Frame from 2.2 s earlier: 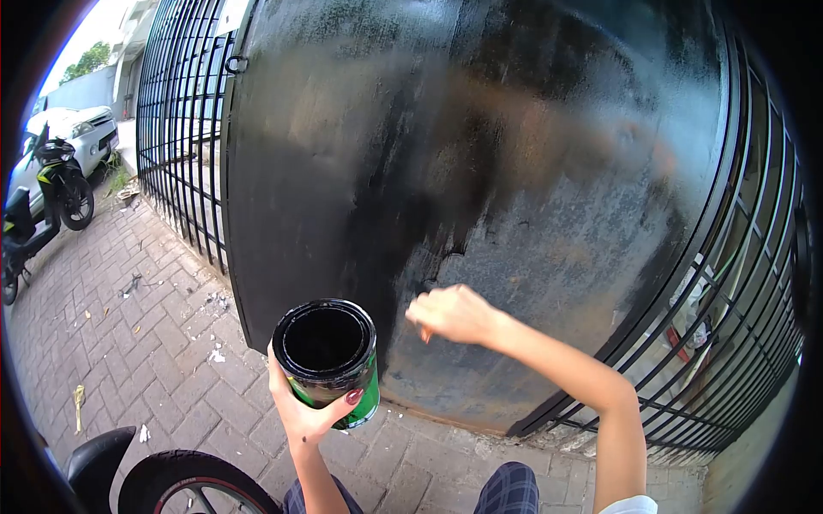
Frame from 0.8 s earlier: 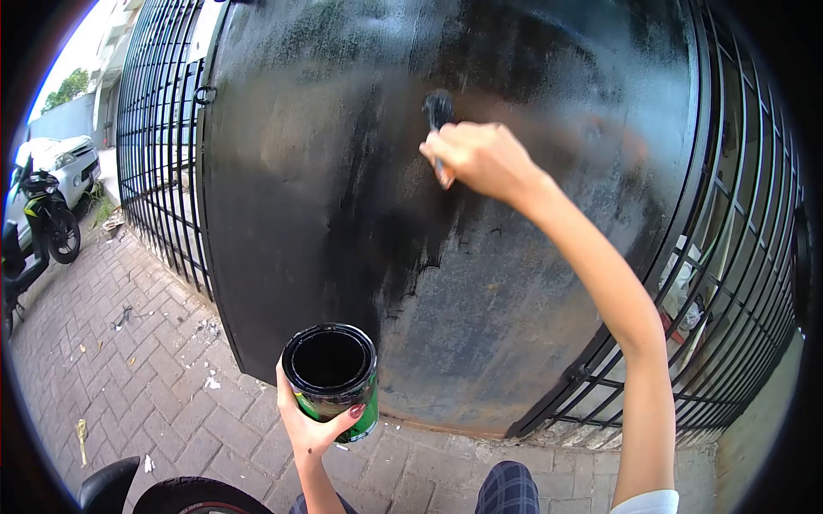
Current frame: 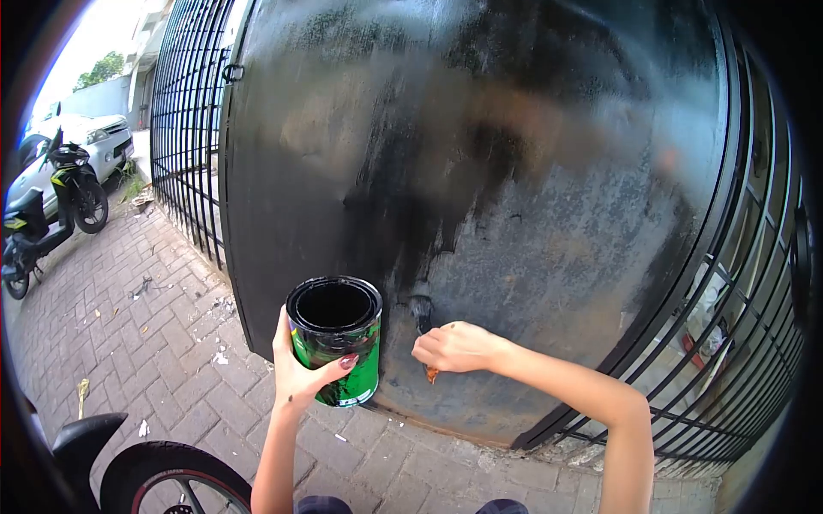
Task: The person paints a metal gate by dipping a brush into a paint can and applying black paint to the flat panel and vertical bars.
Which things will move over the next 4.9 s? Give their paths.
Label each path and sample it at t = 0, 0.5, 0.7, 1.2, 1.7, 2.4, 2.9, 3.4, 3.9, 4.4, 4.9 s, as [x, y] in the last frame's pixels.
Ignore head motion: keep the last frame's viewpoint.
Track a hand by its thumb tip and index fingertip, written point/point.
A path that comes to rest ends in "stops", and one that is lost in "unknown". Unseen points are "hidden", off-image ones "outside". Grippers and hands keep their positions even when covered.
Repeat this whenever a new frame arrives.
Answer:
green paint can: [336, 341] [366, 420] [377, 416] [364, 407] [333, 408] [331, 413] [333, 416] [347, 415] [335, 427] [337, 429] [319, 399]
paintbrush: [424, 335] [423, 314] [443, 270] [456, 256] [397, 269] [396, 287] [411, 227] [435, 92] [395, 282] [395, 351] [402, 334]
left hand: [353, 361]/[317, 303] [388, 436]/[340, 375] [401, 427]/[348, 374] [395, 421]/[333, 374] [363, 430]/[302, 385] [363, 438]/[300, 388] [365, 441]/[300, 390] [375, 440]/[319, 389] [366, 454]/[301, 400] [368, 454]/[310, 404] [350, 426]/[289, 375]
right hand: [430, 347]/[437, 342] [422, 324]/[428, 318] [434, 281]/[444, 274] [445, 260]/[457, 265] [392, 277]/[404, 279] [391, 309]/[396, 300] [398, 253]/[411, 257] [419, 106]/[434, 98] [394, 290]/[406, 285] [391, 365]/[400, 355] [414, 350]/[402, 339]

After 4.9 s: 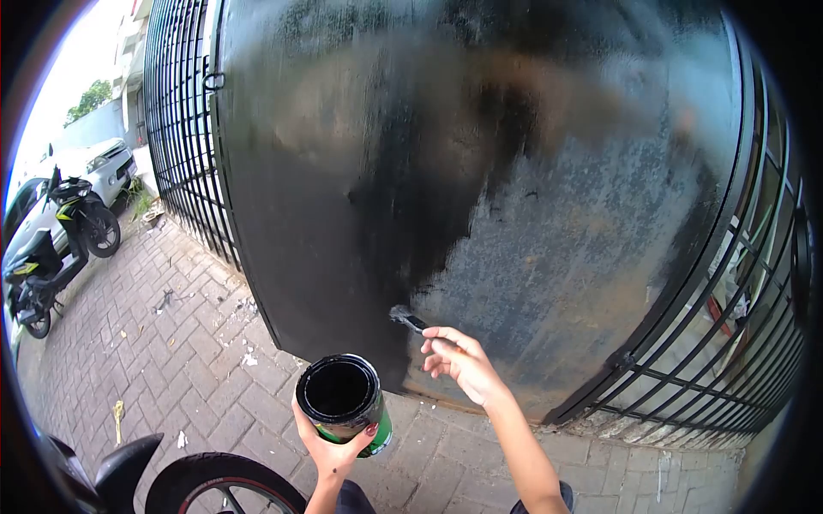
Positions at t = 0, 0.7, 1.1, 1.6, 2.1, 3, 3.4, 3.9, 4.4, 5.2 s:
green paint can: [343, 403] [325, 374] [320, 384] [282, 397] [285, 409] stops
paintbrush: [422, 328] [447, 260] [450, 75] [403, 310] [400, 362] [402, 222] [395, 281] [396, 333] [398, 340] [431, 228]
left hand: [375, 428]/[312, 383] [348, 412]/[298, 343] [345, 428]/[295, 348] [302, 442]/[255, 364] [305, 457]/[260, 377] [303, 464]/[255, 384] [301, 462]/[256, 384] [305, 462]/[260, 382] stops
right hand: [436, 344]/[423, 332] [448, 297]/[468, 271] [449, 124]/[454, 83] [397, 333]/[403, 308] [397, 375]/[399, 357] [389, 273]/[400, 238] [396, 310]/[401, 290] [396, 343]/[396, 334] [398, 354]/[400, 338] [442, 250]/[441, 241]

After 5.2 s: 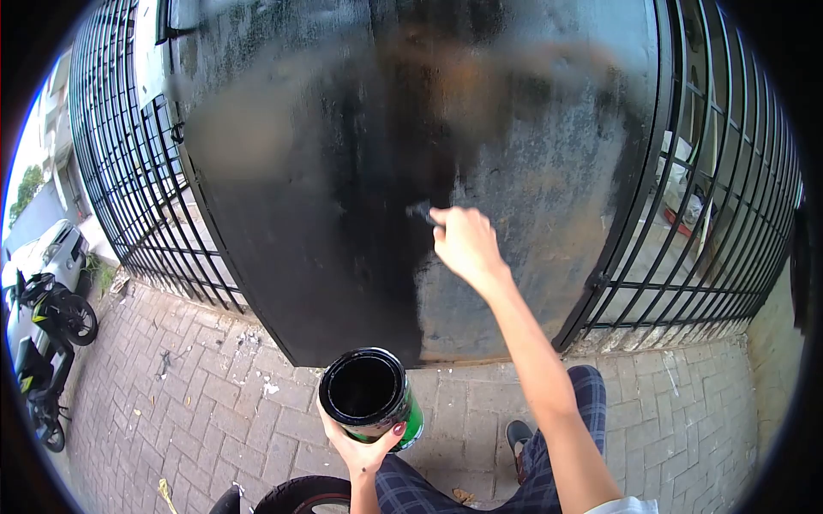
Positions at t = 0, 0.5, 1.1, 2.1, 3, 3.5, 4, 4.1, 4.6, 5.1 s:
green paint can: [369, 400] [375, 392] [375, 406] [381, 403] [381, 396] [384, 386] [375, 387] [376, 386] [372, 391] [386, 391]
paintbrush: [430, 217] [435, 109] [434, 236] [432, 312] [440, 164] [410, 16] outside outside [383, 45] [447, 226]
left hand: [402, 426]/[334, 381] [402, 419]/[341, 377] [402, 431]/[340, 391] [411, 428]/[347, 389] [408, 420]/[348, 380] [415, 410]/[351, 366] [405, 410]/[342, 369] [405, 408]/[343, 368] [403, 415]/[341, 374] [415, 416]/[350, 373]
right hand: [443, 231]/[439, 225] [449, 147]/[446, 126] [441, 273]/[439, 243] [433, 324]/[430, 311] [460, 176]/[454, 170] [418, 44]/[418, 41] outside outside [403, 72]/[395, 73] [457, 236]/[454, 220]

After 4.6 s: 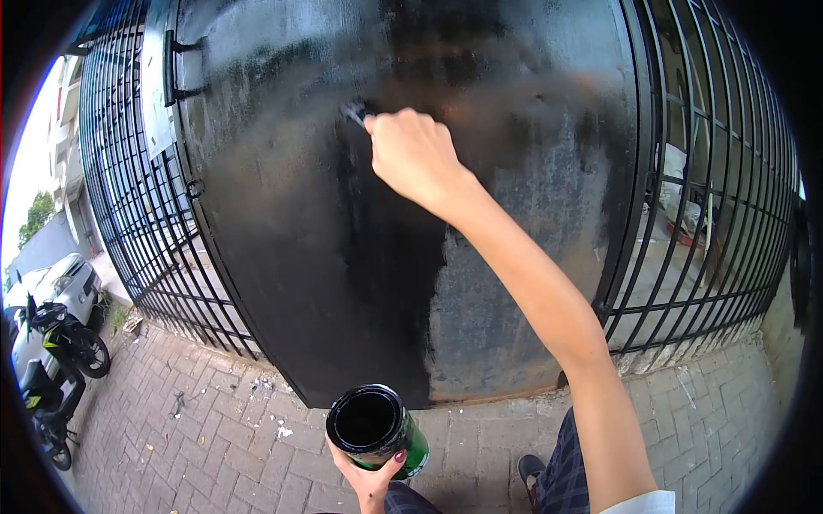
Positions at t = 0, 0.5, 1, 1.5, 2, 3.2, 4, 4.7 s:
green paint can: [374, 430] [387, 431] [392, 431] [392, 432] [403, 428] [421, 432] [462, 407] [574, 295]
paintbrush: [364, 117] [441, 278] [448, 336] [444, 298] [488, 391] [439, 432] [501, 407] [613, 292]
left hand: [403, 451]/[346, 416] [413, 452]/[355, 415] [415, 452]/[361, 416] [417, 457]/[360, 420] [418, 446]/[367, 411] [423, 453]/[404, 412] [477, 433]/[435, 385] [594, 322]/[552, 273]
right hand: [383, 142]/[377, 142] [450, 286]/[447, 271] [455, 343]/[454, 336] [451, 332]/[449, 309] [514, 400]/[504, 385] [448, 425]/[458, 426] [526, 413]/[518, 410] [630, 308]/[625, 293]

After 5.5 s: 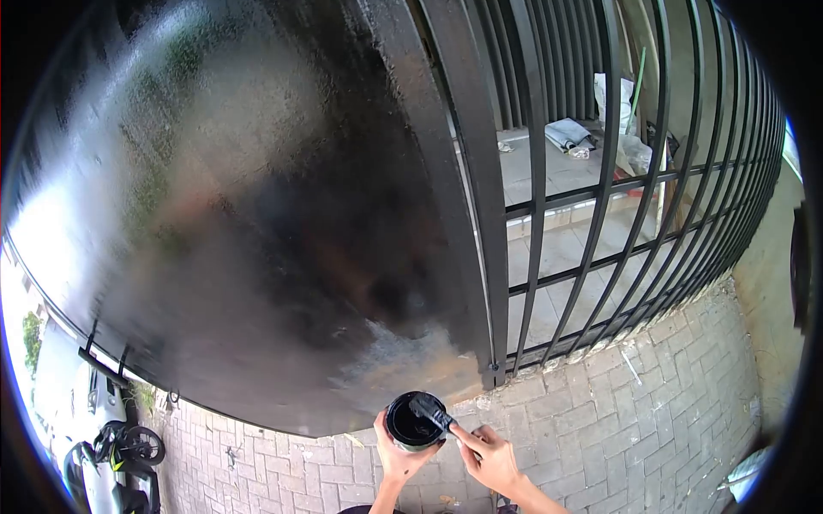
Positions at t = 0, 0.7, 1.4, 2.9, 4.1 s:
green paint can: [415, 423] [404, 439] [423, 457] [442, 484] [419, 492]
paintbrush: [444, 420] [458, 360] [477, 379] [480, 373] [461, 351]
left hand: [441, 441]/[390, 408] [426, 459]/[376, 426] [440, 473]/[400, 444] [462, 496]/[420, 477] [440, 506]/[397, 483]
right hand: [460, 447]/[453, 427] [463, 385]/[464, 371] [479, 398]/[478, 385] [484, 391]/[482, 381] [471, 373]/[466, 360]

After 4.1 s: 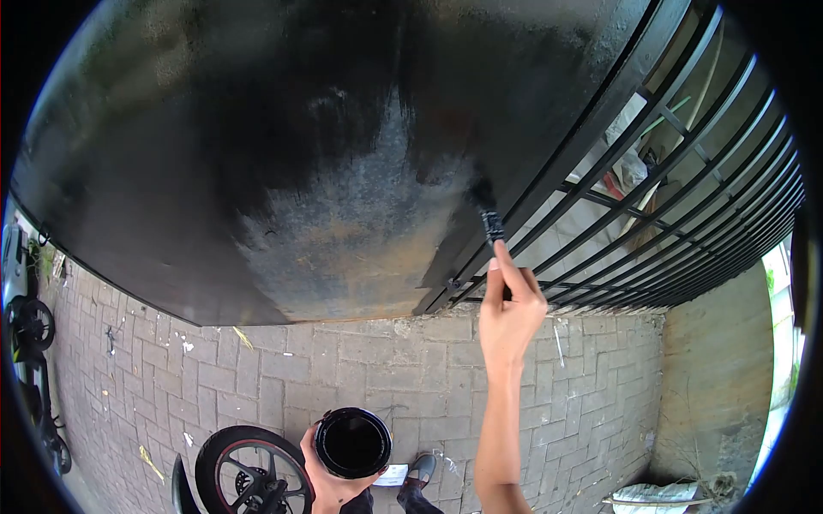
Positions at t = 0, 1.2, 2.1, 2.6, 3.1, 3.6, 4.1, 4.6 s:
green paint can: [352, 445] [365, 417] [360, 371] [360, 375] [356, 374] stops
paintbrush: [492, 227] [431, 294] [428, 377] [439, 333] [422, 331] [422, 325] [435, 315] [444, 306]
left hand: [384, 470]/[318, 426] [387, 434]/[341, 404] [377, 385]/[342, 359] [375, 389]/[342, 362] [370, 390]/[340, 362] [371, 389]/[337, 363] [371, 386]/[340, 359] [368, 383]/[336, 357]
right hand: [494, 267]/[499, 243] [428, 316]/[431, 302] [433, 395]/[429, 373] [435, 340]/[437, 333] [426, 324]/[423, 321] [427, 324]/[423, 320] [435, 316]/[433, 308] [443, 311]/[440, 302]

